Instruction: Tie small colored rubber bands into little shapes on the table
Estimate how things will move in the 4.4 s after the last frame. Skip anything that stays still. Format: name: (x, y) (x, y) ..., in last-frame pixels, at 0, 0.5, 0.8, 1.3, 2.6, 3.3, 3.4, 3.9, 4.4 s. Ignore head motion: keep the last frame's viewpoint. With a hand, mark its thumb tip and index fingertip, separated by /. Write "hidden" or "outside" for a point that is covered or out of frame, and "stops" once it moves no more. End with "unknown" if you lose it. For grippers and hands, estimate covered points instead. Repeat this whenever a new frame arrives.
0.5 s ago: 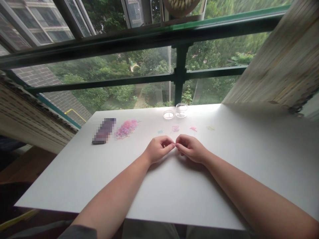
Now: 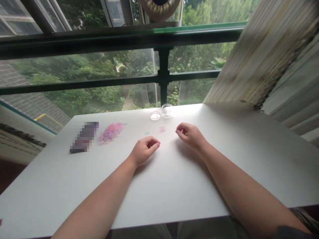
small yellow rubber band: (176, 131) (194, 125) (194, 126) hidden hidden hidden hidden hidden hidden
left hand: (159, 145)/(160, 145) (159, 145)/(158, 146) (159, 146)/(159, 146) (159, 146)/(159, 146) (153, 144)/(153, 144) (106, 147)/(106, 143) (108, 145)/(108, 142) (106, 143)/(106, 143) (101, 142)/(102, 140)
right hand: (178, 133)/(178, 134) (197, 125)/(196, 126) (197, 125)/(196, 126) (201, 121)/(199, 123) (191, 120)/(191, 123) (166, 151)/(173, 153) stops

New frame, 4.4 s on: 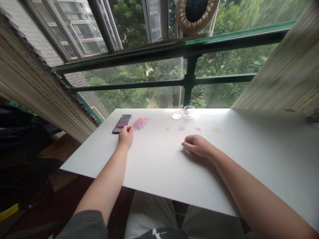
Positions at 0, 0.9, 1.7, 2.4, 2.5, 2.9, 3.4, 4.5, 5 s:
small yellow rubber band: hidden hidden (132, 127) (165, 133) (177, 135) (182, 137) (183, 138) stops
left hand: (132, 129)/(132, 128) (132, 129)/(131, 126) (131, 128)/(131, 127) (165, 134)/(165, 133) (177, 136)/(176, 134) (182, 138)/(180, 136) (183, 140)/(181, 138) (182, 141)/(181, 140) (181, 141)/(180, 141)
right hand: (183, 144)/(189, 148) (183, 145)/(189, 148) (183, 144)/(189, 148) (183, 144)/(182, 144) (183, 143)/(182, 140) (184, 140)/(184, 136) (183, 139)/(184, 140) (184, 142)/(185, 142) (184, 142)/(186, 141)

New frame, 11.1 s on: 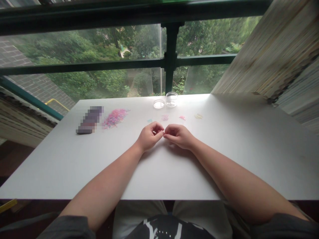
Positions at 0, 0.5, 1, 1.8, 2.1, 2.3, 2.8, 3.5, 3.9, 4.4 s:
right hand: (165, 137)/(167, 137) (166, 132)/(167, 134) (168, 128)/(171, 134) (165, 132)/(168, 132) (166, 131)/(168, 131) (166, 131)/(168, 131) (167, 131)/(167, 132) (167, 131)/(169, 133) (167, 130)/(168, 133) (165, 134)/(165, 133)

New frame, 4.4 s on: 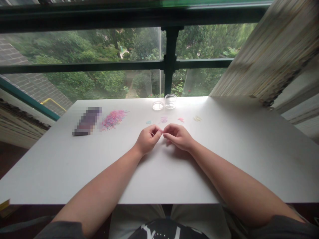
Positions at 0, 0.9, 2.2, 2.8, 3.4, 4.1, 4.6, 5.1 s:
small yellow rubber band: (163, 133) (163, 134) (164, 134) (165, 133) (183, 118) (197, 117) hidden hidden
left hand: (162, 131)/(161, 136) (163, 133)/(161, 136) (163, 133)/(162, 137) (163, 133)/(162, 137) (163, 134)/(161, 137) (164, 137)/(161, 140) (163, 137)/(161, 140) (155, 132)/(155, 134)
right hand: (163, 136)/(164, 135) (165, 137)/(167, 136) (166, 137)/(167, 136) (167, 135)/(166, 135) (183, 122)/(180, 123) (200, 116)/(198, 116) (211, 109)/(207, 112) (195, 113)/(200, 123)

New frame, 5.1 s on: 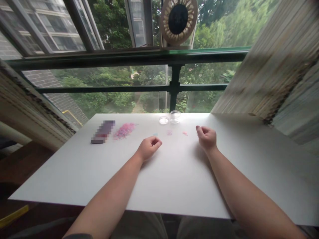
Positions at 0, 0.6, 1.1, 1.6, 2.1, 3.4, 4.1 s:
small pale rubber band: hidden hidden hidden (128, 123) (164, 133) (169, 143) (170, 143)
left hand: (161, 143)/(161, 145) (123, 138)/(124, 137) (132, 134)/(131, 134) (128, 123)/(129, 124) (165, 132)/(164, 133) (168, 142)/(169, 143) (168, 142)/(169, 143)
right hand: (197, 128)/(202, 136) (171, 149)/(181, 152) (171, 149)/(180, 152) (170, 151)/(179, 154) (171, 150)/(177, 153) (171, 148)/(172, 147) (173, 146)/(173, 146)

